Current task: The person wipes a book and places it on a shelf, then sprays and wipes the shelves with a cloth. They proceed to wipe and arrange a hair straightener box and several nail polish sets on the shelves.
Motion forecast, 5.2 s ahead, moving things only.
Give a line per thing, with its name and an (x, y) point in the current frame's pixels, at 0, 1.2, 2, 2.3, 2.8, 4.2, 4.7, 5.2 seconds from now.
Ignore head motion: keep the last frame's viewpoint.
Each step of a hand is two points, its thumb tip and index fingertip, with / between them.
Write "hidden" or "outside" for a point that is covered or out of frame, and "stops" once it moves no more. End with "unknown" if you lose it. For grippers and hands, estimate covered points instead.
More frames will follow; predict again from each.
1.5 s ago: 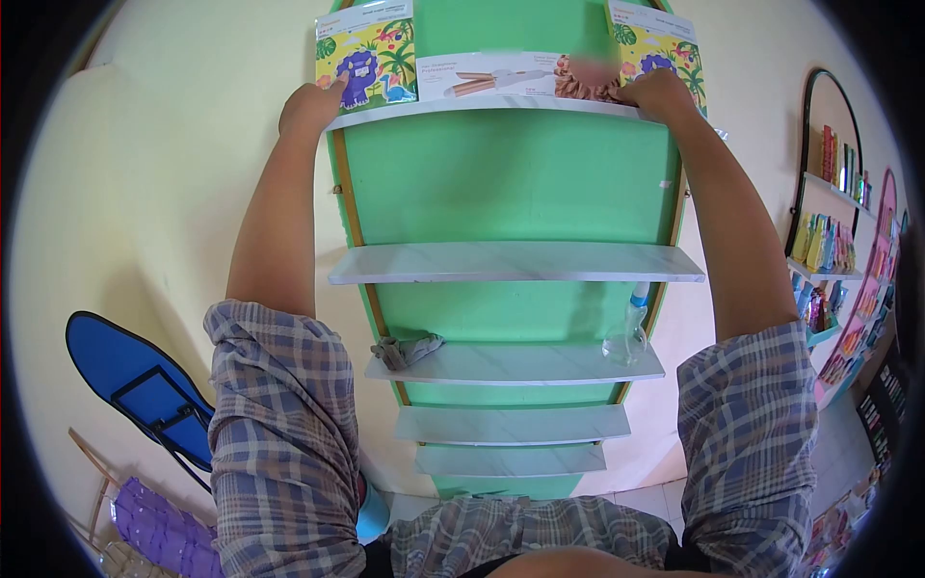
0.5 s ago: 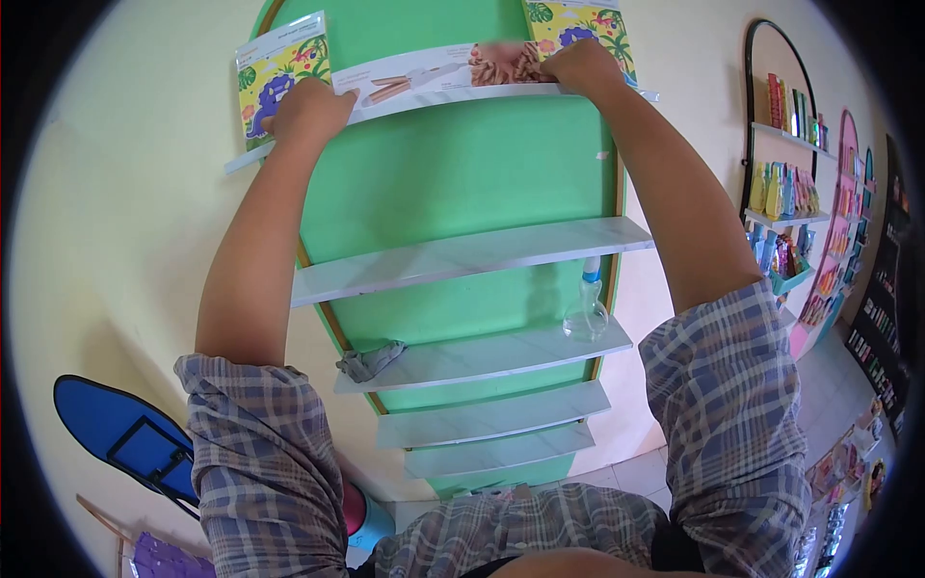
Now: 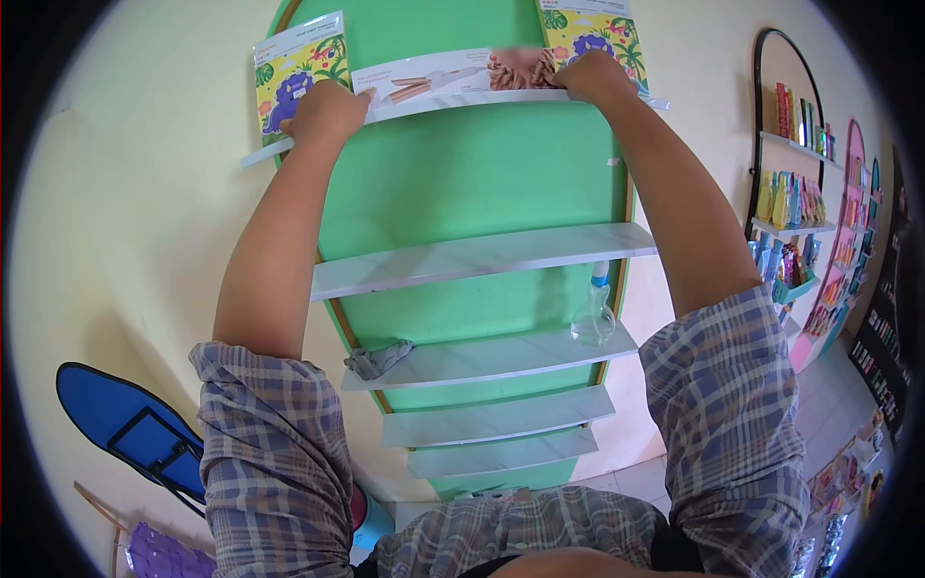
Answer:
white hair straightener box: (458, 75) (439, 111) (439, 111) (439, 111) (439, 111) hidden hidden hidden
gray cloth: (379, 360) (379, 360) (440, 365) (578, 421) (696, 430) (565, 422) (593, 408) (646, 401)
clear spray bottle with blue nozzle: (596, 312) (596, 312) (596, 312) (596, 312) (589, 311) (269, 344) (252, 326) (293, 311)
left hand: (372, 97)/(343, 111) (348, 93)/(330, 100) (431, 369)/(428, 358) (579, 423)/(581, 395) (605, 291)/(577, 278) (280, 260)/(289, 282) (284, 248)/(283, 282) (341, 218)/(336, 254)
right hand: (559, 82)/(580, 75) (589, 70)/(596, 63) (634, 372)/(637, 362) (600, 401)/(581, 395) (706, 412)/(700, 413) (575, 404)/(569, 406) (601, 392)/(597, 393) (655, 383)/(652, 384)

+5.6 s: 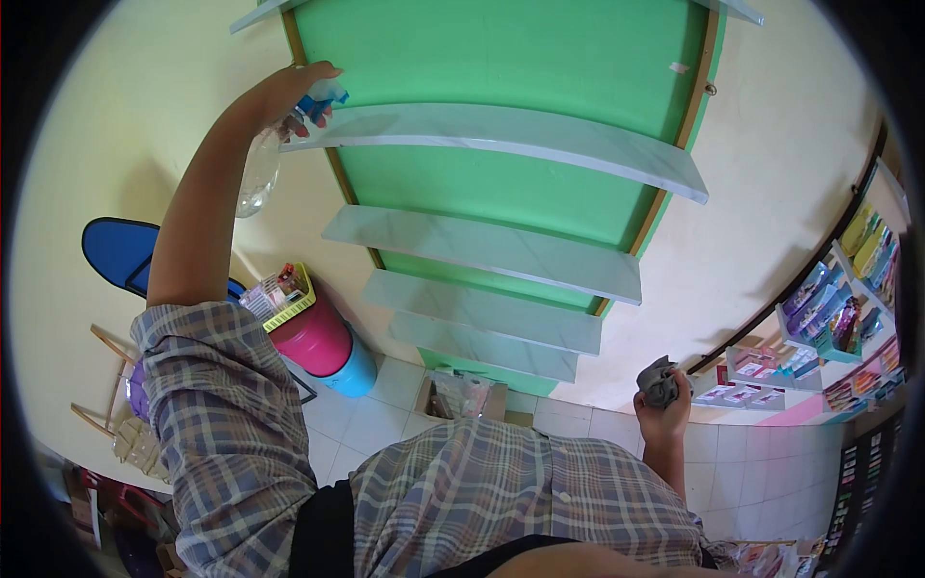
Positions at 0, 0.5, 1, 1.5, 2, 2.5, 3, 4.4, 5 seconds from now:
gray cloth: (659, 383) (632, 172) (346, 115) (299, 124) (291, 134) (289, 139) (365, 110) (316, 120) (279, 362)
clear spray bottle with blue nozzle: (269, 159) (264, 196) (286, 364) (298, 359) (313, 359) (305, 370) (302, 366) (233, 337) (268, 406)
left hand: (337, 72)/(326, 107) (231, 133)/(263, 130) (267, 322)/(290, 318) (284, 323)/(305, 326) (304, 323)/(326, 328) (295, 334)/(314, 339) (293, 335)/(311, 340) (211, 303)/(242, 281) (282, 415)/(279, 402)
right hand: (677, 372)/(671, 369) (617, 208)/(646, 129) (327, 141)/(350, 104) (294, 131)/(316, 116) (284, 137)/(297, 125) (284, 139)/(286, 136) (357, 118)/(367, 113) (306, 133)/(329, 120) (282, 377)/(281, 357)

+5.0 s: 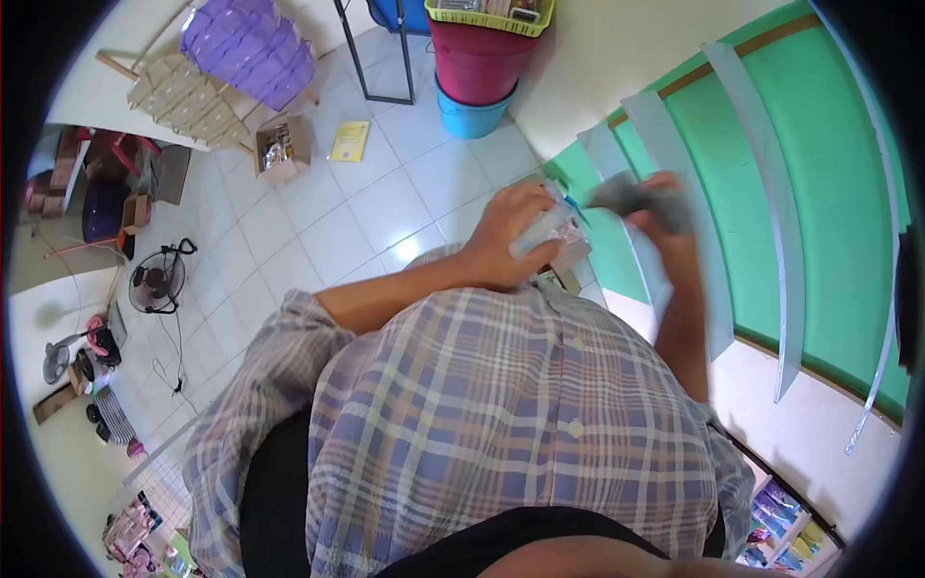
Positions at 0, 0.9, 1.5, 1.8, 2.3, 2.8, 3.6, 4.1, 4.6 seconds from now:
yellow dinosaur book: hidden (364, 130) (364, 130) (362, 135) (369, 141) (376, 132) (639, 392) (699, 452) (805, 469)
gray cloth: (636, 199) (442, 262) (394, 172) (396, 171) (405, 172) (399, 155) (632, 468) (683, 510) (743, 533)
clear spray bottle with blue nozzle: (554, 231) (426, 246) (387, 176) (392, 177) (401, 176) (412, 175) (614, 456) (670, 504) (735, 527)
left hand: (549, 244)/(548, 209) (433, 291)/(427, 206) (376, 153)/(362, 146) (361, 153)/(334, 145) (372, 157)/(367, 154) (353, 124)/(375, 154) (629, 342)/(630, 339) (674, 447)/(717, 406) (781, 478)/(835, 424)
right hand: (624, 226)/(645, 196) (423, 277)/(432, 247) (381, 178)/(396, 166) (386, 177)/(399, 168) (395, 176)/(408, 173) (414, 168)/(417, 156) (591, 460)/(634, 424) (663, 509)/(686, 489) (733, 529)/(749, 516)

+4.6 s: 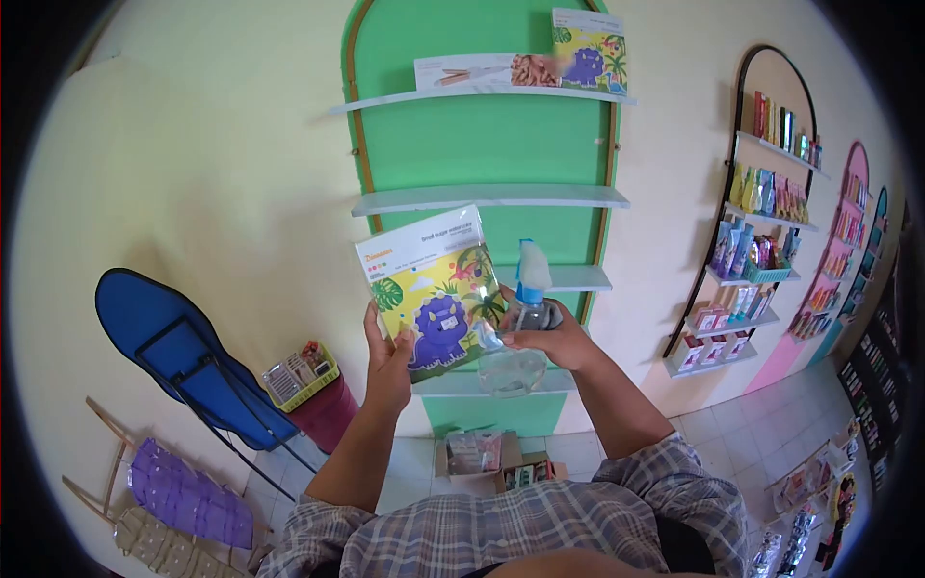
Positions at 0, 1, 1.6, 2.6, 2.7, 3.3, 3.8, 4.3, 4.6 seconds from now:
yellow dinosaur book: (432, 295) (360, 55) (382, 52) (385, 53) (385, 53) (371, 86) stops
gray cloth: (538, 318) (413, 109) (411, 120) (426, 120) (424, 121) (430, 234) (530, 228) (561, 238) (561, 241)
clear spray bottle with blue nozzle: (520, 335) (409, 110) (415, 123) (431, 123) (428, 127) (416, 226) (334, 235) (328, 223) (338, 214)
left hand: (406, 327)/(377, 296) (334, 68)/(326, 57) (360, 68)/(356, 60) (365, 69)/(341, 58) (365, 68)/(341, 58) (432, 220)/(423, 191) (349, 182)/(355, 192) (371, 181)/(358, 203) (387, 172)/(373, 194)
right hand: (506, 339)/(507, 324) (397, 93)/(404, 99) (397, 110)/(409, 110) (419, 108)/(427, 101) (418, 111)/(427, 105) (415, 247)/(424, 224) (519, 229)/(523, 205) (554, 236)/(562, 205) (556, 238)/(562, 207)

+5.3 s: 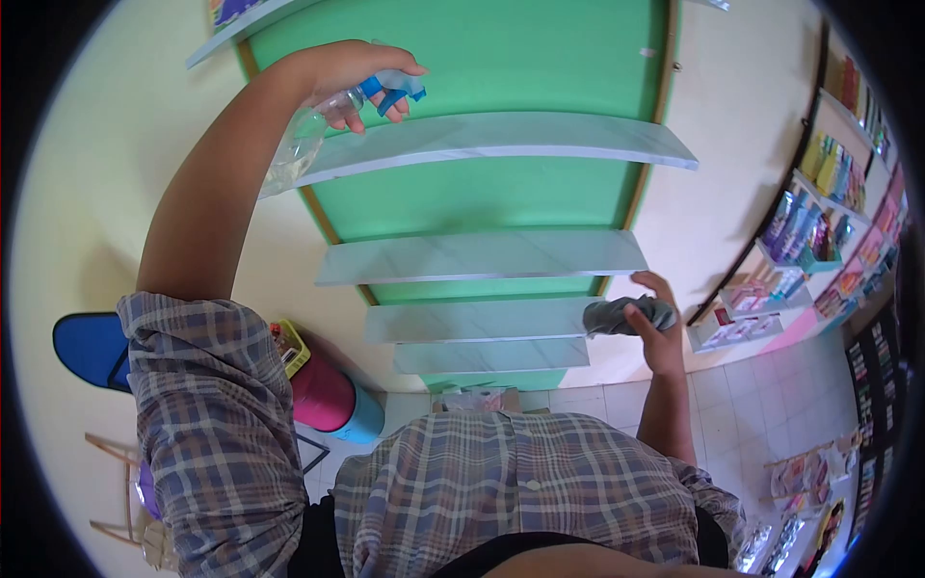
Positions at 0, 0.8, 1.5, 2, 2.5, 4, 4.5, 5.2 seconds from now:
gray cloth: (624, 315) (651, 396) (636, 403) (609, 367) (595, 363) (318, 145) (406, 131) (504, 118)
clear spray bottle with blue nozzle: (315, 133) (525, 104) (538, 214) (341, 253) (346, 245) (326, 229) stops
left hand: (424, 68)/(395, 100) (631, 91)/(601, 105) (599, 217)/(611, 187) (346, 211)/(343, 196) (353, 189)/(340, 184) (313, 143)/(295, 146) (403, 133)/(391, 134) (514, 126)/(488, 130)
right hand: (629, 309)/(637, 280) (653, 390)/(654, 373) (636, 394)/(636, 381) (619, 351)/(619, 351) (611, 345)/(610, 348) (682, 169)/(706, 156) (657, 152)/(681, 137) (655, 154)/(682, 136)

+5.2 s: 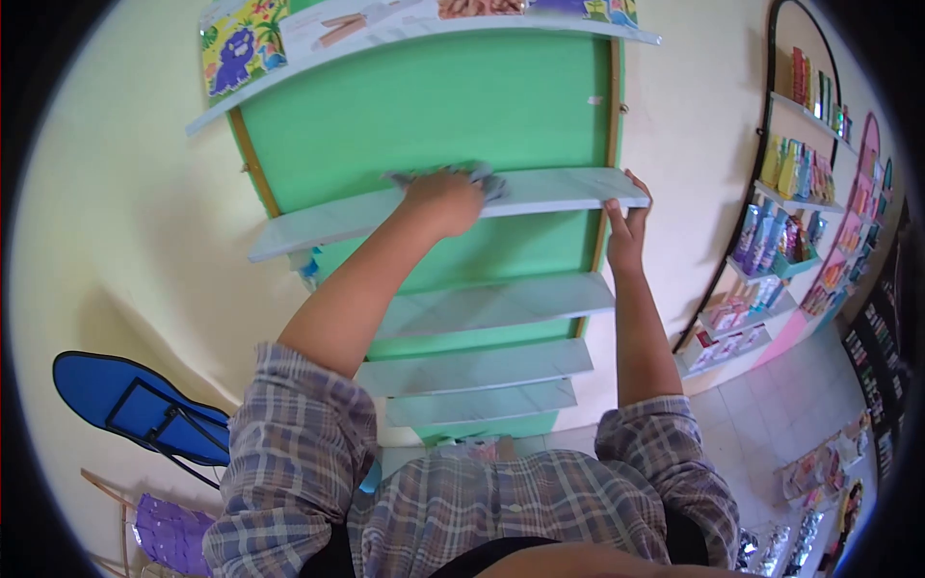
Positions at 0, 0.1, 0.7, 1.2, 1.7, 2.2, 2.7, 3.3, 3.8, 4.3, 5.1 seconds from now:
gray cloth: (470, 182) (527, 179) (595, 183) (636, 196) (634, 200) (530, 186) (315, 217) (489, 190) (368, 205) (387, 199) (628, 195)
left hand: (478, 190)/(458, 194) (537, 187)/(515, 193) (591, 181)/(598, 180) (632, 189)/(634, 178) (641, 194)/(630, 194) (522, 179)/(509, 189) (305, 214)/(304, 214) (485, 201)/(476, 205) (353, 213)/(350, 218) (386, 203)/(373, 214) (627, 187)/(607, 190)
right hand: (608, 197)/(633, 176) (610, 197)/(632, 177) (609, 203)/(631, 179) (605, 204)/(625, 184) (606, 213)/(618, 188) (610, 200)/(634, 179) (622, 196)/(637, 182) (620, 199)/(634, 187) (620, 200)/(633, 185) (607, 203)/(629, 186) (638, 208)/(635, 200)

